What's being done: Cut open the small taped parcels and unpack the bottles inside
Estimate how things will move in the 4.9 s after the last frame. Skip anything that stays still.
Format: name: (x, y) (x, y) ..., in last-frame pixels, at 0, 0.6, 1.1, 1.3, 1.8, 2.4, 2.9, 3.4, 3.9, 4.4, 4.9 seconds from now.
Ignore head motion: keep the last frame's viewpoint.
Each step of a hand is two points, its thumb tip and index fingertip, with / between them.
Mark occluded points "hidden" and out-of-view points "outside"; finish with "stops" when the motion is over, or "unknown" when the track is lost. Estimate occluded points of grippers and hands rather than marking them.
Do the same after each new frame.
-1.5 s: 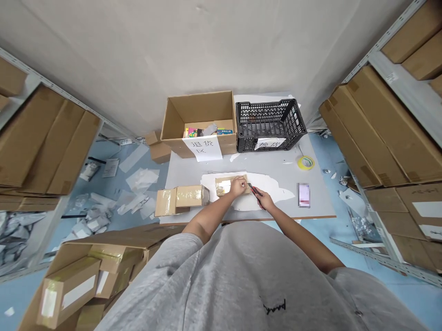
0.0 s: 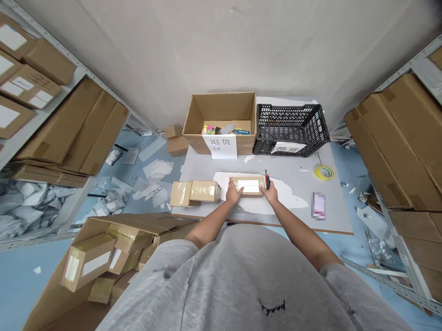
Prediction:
red and black utility knife: (267, 181) (273, 182) (277, 192) stops
left hand: (243, 188)/(231, 177) (238, 186)/(232, 177) (237, 186)/(232, 181) (232, 181)/(232, 179) (240, 189)/(234, 173) (235, 186)/(233, 174) (236, 188)/(234, 181) (232, 185)/(231, 178) (234, 187)/(238, 179) (240, 184)/(241, 177) (241, 189)/(242, 183)
right hand: (260, 187)/(266, 182) (271, 188)/(276, 183) (268, 186)/(267, 185) (264, 184)/(262, 185) (257, 199)/(253, 180) (255, 191)/(258, 178) (255, 191)/(258, 177) (266, 188)/(266, 178) (263, 194)/(264, 183) (258, 203)/(261, 182) (249, 195)/(255, 188)

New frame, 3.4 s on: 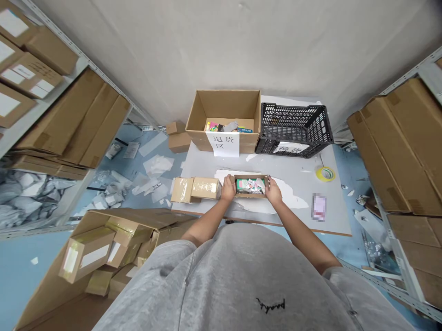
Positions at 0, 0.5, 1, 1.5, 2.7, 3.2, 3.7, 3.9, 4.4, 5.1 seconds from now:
green and pink product box: (249, 186) (249, 186) (249, 186) (253, 185) (253, 180) (242, 173) (247, 169) (251, 168) (252, 164) (245, 156)
white paper slip: (255, 186) (255, 186) (255, 186) (254, 187) (257, 186) (258, 184) (250, 197) (244, 201) stops
left hand: (233, 183)/(232, 175) (236, 185)/(240, 177) (242, 183)/(243, 175) (242, 187)/(243, 181) (247, 187)/(247, 177) (236, 176)/(233, 166) (239, 173)/(234, 163) (243, 171)/(239, 163) (241, 166)/(237, 159) (231, 158)/(227, 153)
right hand: (267, 187)/(267, 177) (264, 193)/(266, 182) (258, 202)/(262, 181) (250, 194)/(256, 187) (258, 191)/(255, 186) (258, 187)/(256, 184) (259, 188)/(256, 182) (263, 186)/(259, 182) (264, 179)/(268, 175) (262, 180)/(261, 179)

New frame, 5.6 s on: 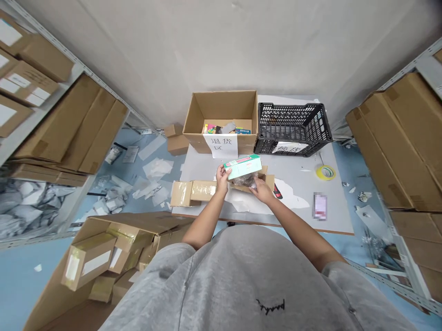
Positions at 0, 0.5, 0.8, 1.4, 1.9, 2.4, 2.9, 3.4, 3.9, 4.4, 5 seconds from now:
green and pink product box: (242, 166) (243, 167) (245, 165) (243, 167) (239, 169) (238, 174) (237, 176) (236, 172) (253, 171) (259, 180) (249, 182)
white paper slip: (243, 207) (243, 207) (243, 207) (243, 207) (243, 207) (238, 198) (235, 187) (247, 180) hidden hidden hidden
left hand: (231, 169)/(227, 165) (230, 170)/(228, 170) (233, 170)/(230, 169) (231, 171)/(228, 170) (231, 175)/(226, 173) (232, 181)/(225, 178) (231, 182)/(223, 178) (230, 180)/(222, 177) (250, 190)/(240, 176) (261, 185)/(253, 171) (244, 184)/(247, 169)
right hand: (250, 187)/(252, 178) (243, 188)/(245, 176) (245, 188)/(246, 182) (244, 216)/(241, 210) (245, 218)/(240, 209) (251, 213)/(246, 204) (246, 206)/(243, 207) (258, 188)/(254, 185) (259, 169)/(267, 155) (261, 181)/(259, 164) (250, 191)/(252, 167)

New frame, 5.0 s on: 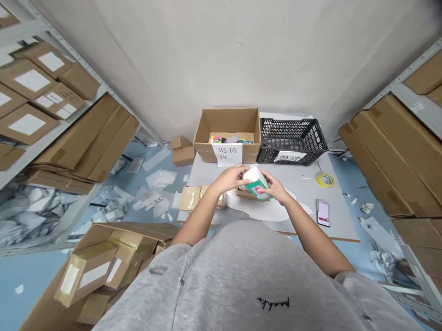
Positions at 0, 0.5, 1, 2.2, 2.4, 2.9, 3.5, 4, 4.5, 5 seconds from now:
green and pink product box: (256, 183) (255, 188) (263, 185) (272, 186) (272, 189) (276, 192) (273, 189) (271, 187) (270, 179) (264, 174)
pink bottle: hidden hidden hidden hidden hidden hidden (250, 175) (250, 168) (239, 165) (246, 171)
left hand: (252, 183)/(254, 171) (245, 179)/(250, 169) (246, 169)/(251, 170) (256, 177)/(260, 167) (257, 180)/(260, 170) (259, 190)/(258, 181) (245, 167)/(245, 167) (243, 162)/(241, 160) (226, 152)/(232, 152) (240, 159)/(247, 160)
right hand: (257, 191)/(258, 170) (253, 190)/(252, 172) (262, 182)/(259, 180) (270, 182)/(264, 182) (269, 185)/(264, 184) (269, 189)/(265, 185) (269, 185)/(261, 178) (267, 182)/(262, 175) (270, 172)/(267, 169) (268, 170)/(270, 158)

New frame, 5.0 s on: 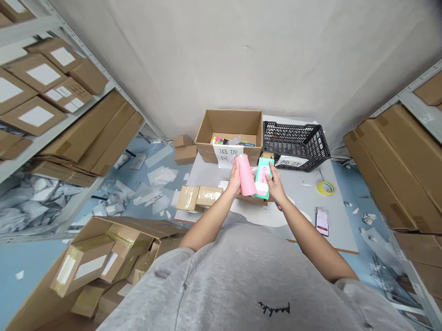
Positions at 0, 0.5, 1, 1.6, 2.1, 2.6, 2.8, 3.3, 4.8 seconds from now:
pink bottle: (245, 175) (250, 175) (251, 175) (253, 176) (253, 178) (251, 179) (252, 179) (253, 180) (247, 172)
left hand: (239, 162)/(246, 164) (248, 166)/(250, 165) (256, 171)/(253, 167) (251, 170)/(249, 167) (249, 168)/(250, 168) (254, 170)/(243, 164) (249, 167)/(249, 165) (256, 171)/(253, 166) (251, 169)/(245, 162)
right hand: (267, 175)/(270, 163) (264, 175)/(260, 169) (261, 177)/(259, 169) (259, 181)/(261, 169) (258, 184)/(259, 171) unknown

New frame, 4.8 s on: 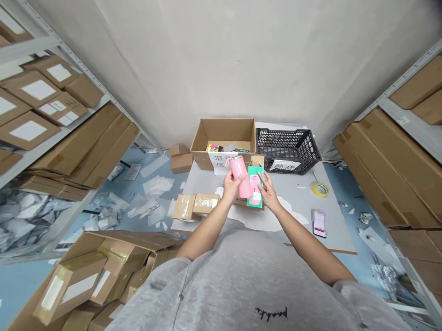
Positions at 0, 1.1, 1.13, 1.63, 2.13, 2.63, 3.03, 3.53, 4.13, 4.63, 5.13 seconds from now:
green and pink product box: (256, 187) (255, 195) (255, 196) (254, 196) (255, 197) (255, 198) (255, 201) (253, 200) (255, 192) (256, 195) (259, 191)
pink bottle: (242, 177) (243, 157) (243, 157) (239, 157) (240, 158) (240, 162) (239, 166) (239, 168) (242, 164) (247, 163) (252, 164)
left hand: (245, 174)/(240, 167) (244, 152)/(228, 135) (244, 152)/(228, 135) (243, 157)/(226, 134) (245, 156)/(228, 136) (243, 159)/(225, 144) (244, 162)/(224, 145) (237, 162)/(234, 157) (246, 162)/(229, 149) (253, 165)/(239, 143) (260, 173)/(249, 150)
right hand: (259, 185)/(258, 173) (258, 192)/(259, 173) (258, 192)/(259, 173) (258, 193)/(259, 175) (258, 193)/(258, 176) (259, 193)/(260, 177) (258, 193)/(259, 177) (258, 194)/(257, 178) (246, 196)/(259, 172) (248, 197)/(258, 176) (250, 192)/(261, 171)

